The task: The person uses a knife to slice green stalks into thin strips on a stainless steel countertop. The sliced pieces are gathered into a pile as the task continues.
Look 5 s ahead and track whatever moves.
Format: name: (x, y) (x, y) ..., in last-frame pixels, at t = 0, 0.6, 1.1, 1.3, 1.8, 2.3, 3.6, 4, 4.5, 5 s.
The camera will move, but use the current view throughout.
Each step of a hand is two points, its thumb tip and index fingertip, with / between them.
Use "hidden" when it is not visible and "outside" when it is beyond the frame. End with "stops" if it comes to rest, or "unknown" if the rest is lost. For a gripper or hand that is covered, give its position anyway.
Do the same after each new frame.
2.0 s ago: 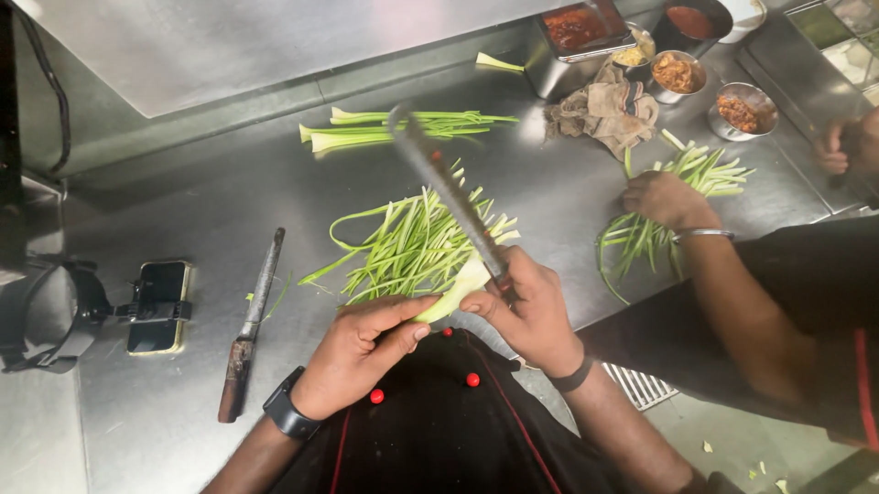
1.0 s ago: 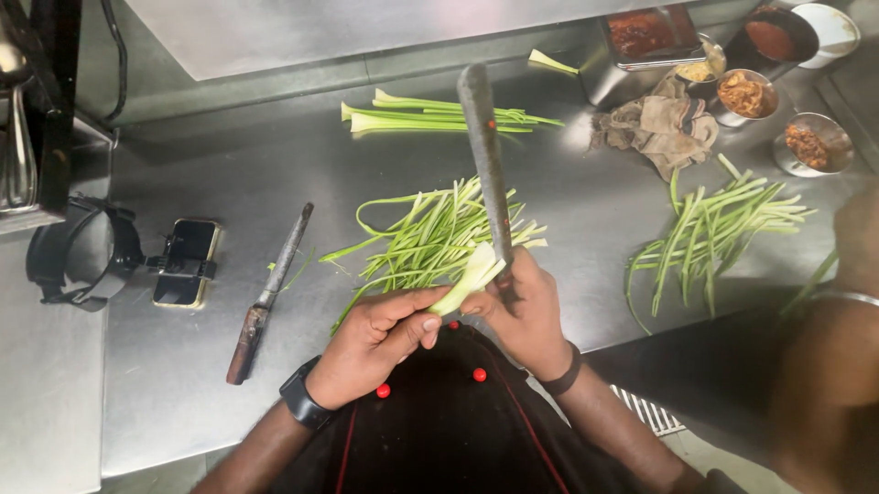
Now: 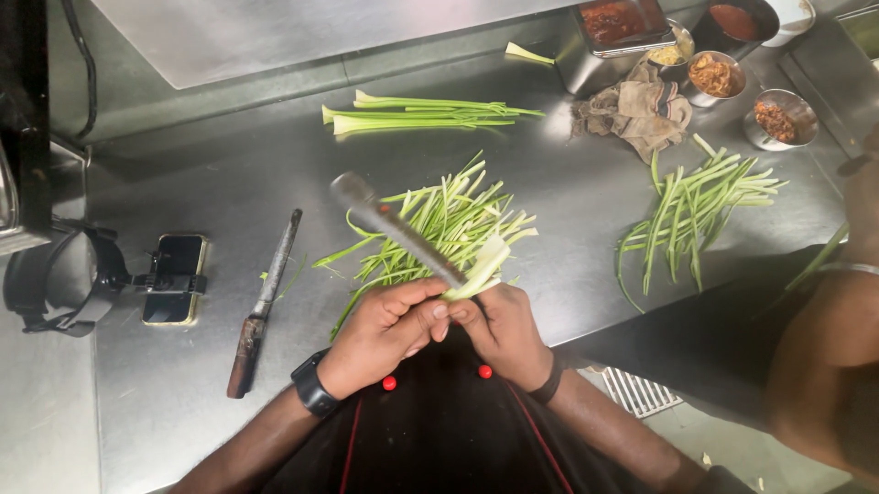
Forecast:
long steel knife: (409, 240) (385, 246) (377, 244) (392, 228) (409, 264) (488, 183) (424, 217) (409, 236) (426, 226) (414, 227)
green stalk with pale base: (471, 281) (464, 273) (441, 286) (455, 271) (457, 226) (505, 249) (441, 288) (452, 287) stops
left hand: (439, 308)/(459, 289) (436, 308)/(456, 291) (446, 246)/(469, 249) (472, 224)/(488, 217) (463, 201)/(469, 199) (495, 256)/(504, 240) (417, 308)/(436, 286) (423, 301)/(442, 292) (422, 316)/(443, 290) (428, 319)/(442, 285)
right hand: (452, 302)/(447, 296) (443, 294)/(439, 284) (445, 296)/(446, 323) (455, 285)/(453, 301) (476, 295)/(478, 312) (517, 251)/(525, 250) (442, 288)/(451, 282) (439, 296)/(441, 287) (453, 290)/(457, 289) (458, 281)/(460, 291)

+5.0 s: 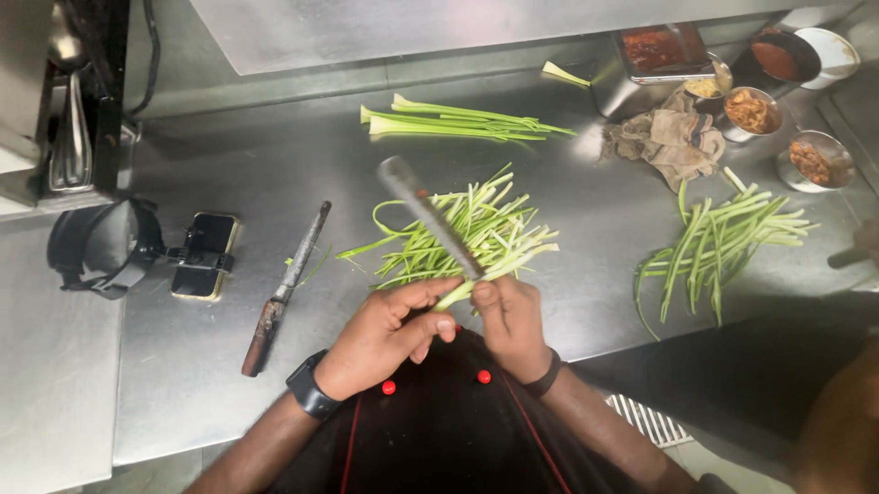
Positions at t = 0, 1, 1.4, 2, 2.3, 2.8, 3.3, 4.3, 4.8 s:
long steel knife: (438, 226) (399, 246) (429, 223) (413, 228) (404, 236) (396, 234) (402, 231) (361, 247) (459, 261)
green stalk with pale base: (470, 287) (464, 286) (460, 287) (456, 283) (448, 288) (450, 283) (452, 284) (428, 278) (460, 217)
left hand: (445, 318)/(461, 286) (435, 303)/(453, 304) (425, 302)/(446, 286) (428, 305)/(446, 291) (432, 301)/(448, 295) (433, 303)/(448, 292) (437, 302)/(448, 301) (448, 221)/(473, 225) (463, 211)/(473, 207)
right hand: (477, 284)/(477, 294) (448, 294)/(452, 301) (462, 286)/(465, 302) (450, 290)/(458, 300) (452, 288)/(455, 307) (447, 291)/(455, 302) (448, 290)/(460, 304) (425, 292)/(434, 331) (503, 297)/(502, 330)

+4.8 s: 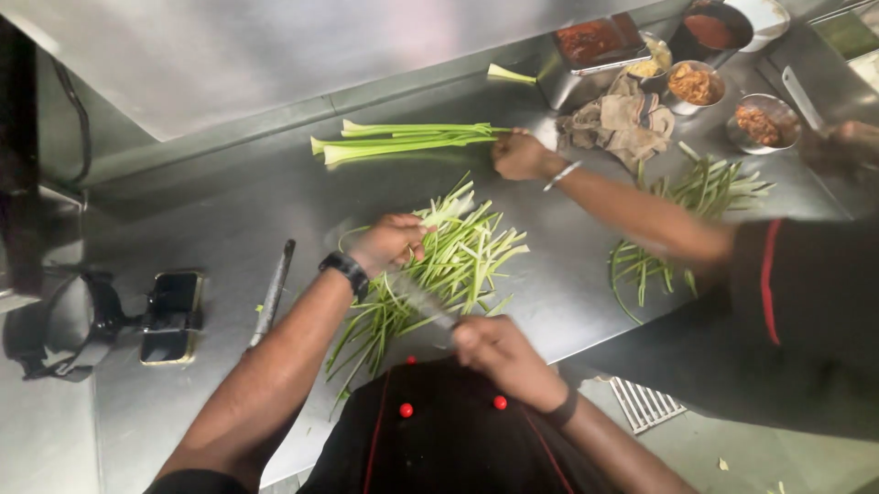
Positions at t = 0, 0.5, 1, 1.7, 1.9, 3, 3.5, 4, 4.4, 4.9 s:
long steel knife: (412, 295) (529, 293) (549, 285) (309, 239) (403, 238) (404, 248) (340, 279) (395, 235) (317, 288) (322, 267)
long green stalk with flared base: (389, 144) (389, 144) (384, 185) (157, 344) (23, 350) (415, 333) (401, 321) (410, 321) (422, 300) (409, 286)
left hand: (421, 234)/(432, 228) (379, 176)/(369, 165) (339, 207)/(331, 201) (103, 375)/(32, 352) outside (396, 373)/(401, 332) (391, 365)/(387, 325) (362, 381)/(372, 341) (373, 365)/(378, 331) (347, 376)/(358, 336)
right hand: (460, 328)/(466, 359) (559, 340)/(553, 364) (573, 334)/(568, 357) (339, 328)/(341, 305) (402, 318)/(399, 300) (431, 336)/(449, 300) (403, 335)/(416, 321) (423, 311)/(445, 326) (382, 339)/(399, 338) (371, 331)/(399, 342)

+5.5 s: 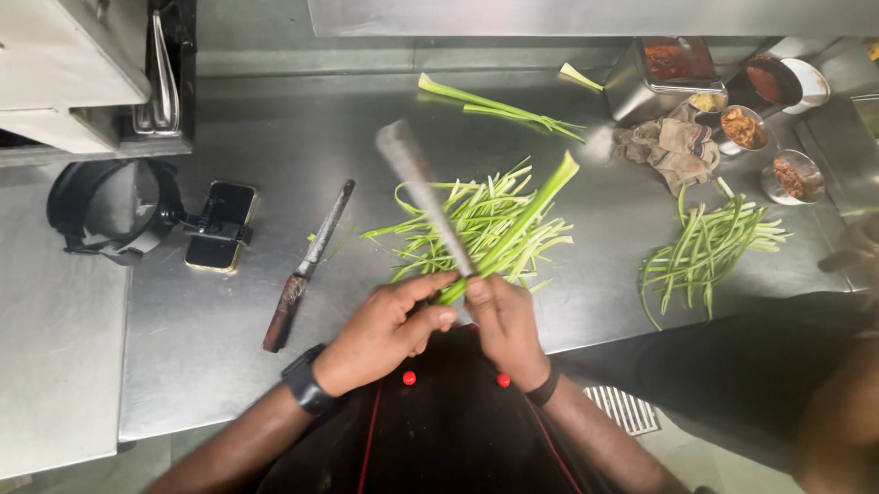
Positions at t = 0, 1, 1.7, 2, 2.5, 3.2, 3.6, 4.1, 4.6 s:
long steel knife: (433, 210) (423, 209) (459, 240) (474, 232) (580, 213) (586, 202) (594, 176) (584, 188) (532, 200)
long green stalk with flared base: (503, 244) (478, 255) (512, 284) (530, 244) (458, 198) (397, 175) (483, 282) (490, 293) (488, 299)
left hand: (446, 316)/(459, 289) (436, 310)/(456, 281) (484, 221)/(511, 239) (540, 213)/(534, 198) (448, 213)/(442, 206) (369, 205)/(375, 192) (422, 315)/(438, 292) (422, 328)/(440, 301) (438, 336)/(453, 307)
right hand: (474, 280)/(473, 302) (453, 287)/(446, 292) (528, 282)/(523, 318) (535, 279)/(533, 309) (605, 271)/(589, 300) (586, 261)/(570, 286) (554, 260)/(567, 264) (558, 272)/(554, 280) (538, 277)/(532, 289)

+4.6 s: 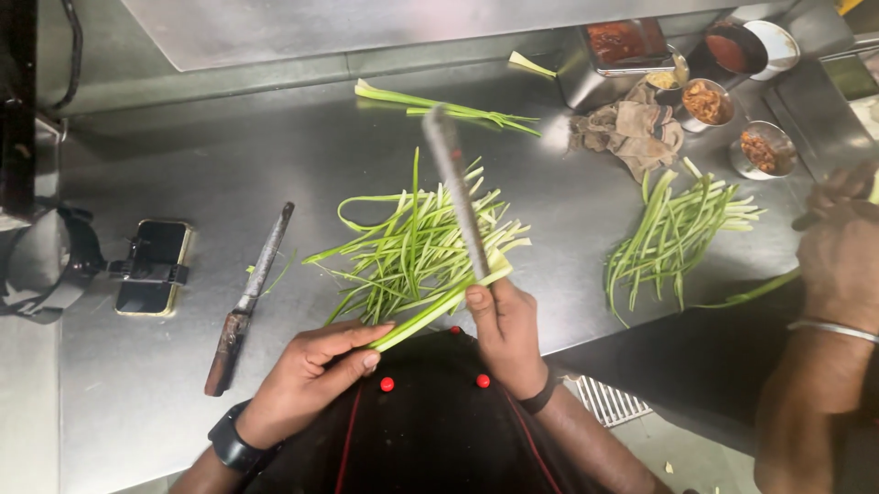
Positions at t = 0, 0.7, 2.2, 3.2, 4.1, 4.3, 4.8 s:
long steel knife: (461, 206) (400, 228) (435, 202) (409, 218) (413, 214) (397, 235) (379, 238)
long green stalk with flared base: (426, 314) (443, 294) (449, 288) (436, 297) stops
left hand: (375, 359)/(391, 326) (401, 344)/(416, 310) (403, 331)/(424, 300) (409, 332)/(430, 294) (410, 323)/(434, 292) (415, 323)/(438, 294) (408, 321)/(428, 317)
right hand: (472, 286)/(473, 297) (439, 300)/(454, 310) (442, 293)/(446, 293) (443, 297)/(449, 307) (432, 304)/(435, 297) (435, 303)/(442, 309) (435, 298)/(445, 316)

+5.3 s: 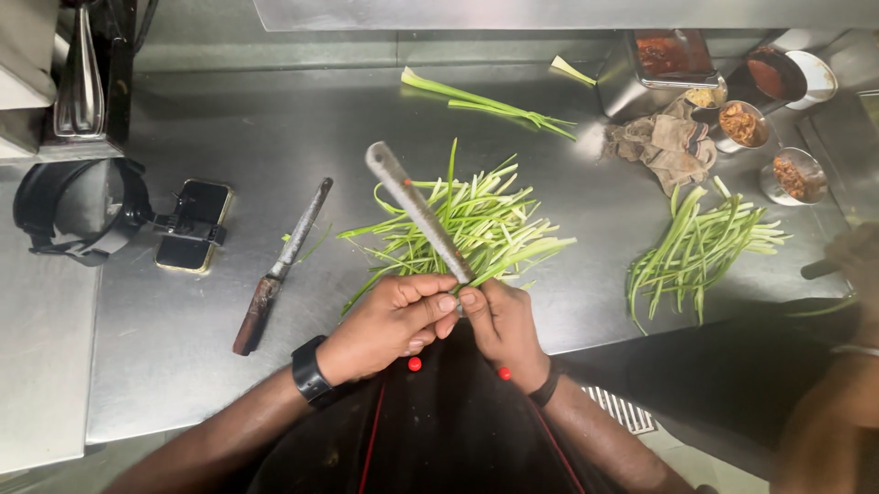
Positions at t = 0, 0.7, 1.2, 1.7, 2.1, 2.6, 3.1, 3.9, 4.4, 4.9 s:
long steel knife: (426, 222) (433, 217) (433, 213) (395, 246) (367, 259) (386, 307) (628, 217) (650, 225) (525, 170) (499, 195)
long green stalk with flared base: (481, 277) (479, 277) (472, 282) (471, 281) (465, 272) (464, 242) hidden hidden hidden hidden
split green stalk piece: hidden hidden hidden hidden hidden hidden (405, 264) (482, 213) (506, 267) (487, 281)
left hand: (450, 300)/(471, 294) (456, 298)/(475, 298) (440, 317)/(466, 274) (453, 317)/(475, 280) (466, 228)/(489, 240) (476, 212)/(491, 228) (349, 262)/(334, 228) (495, 213)/(496, 194) (480, 281)/(509, 248) (464, 300)/(490, 261)
right hand: (465, 289)/(469, 299) (466, 289)/(474, 305) (469, 286)/(476, 304) (457, 302)/(465, 314) (451, 312)/(442, 308) (483, 333)/(469, 323) (625, 269)/(600, 299) (636, 287)/(607, 311) (530, 270)/(538, 248) (505, 279)/(511, 282)

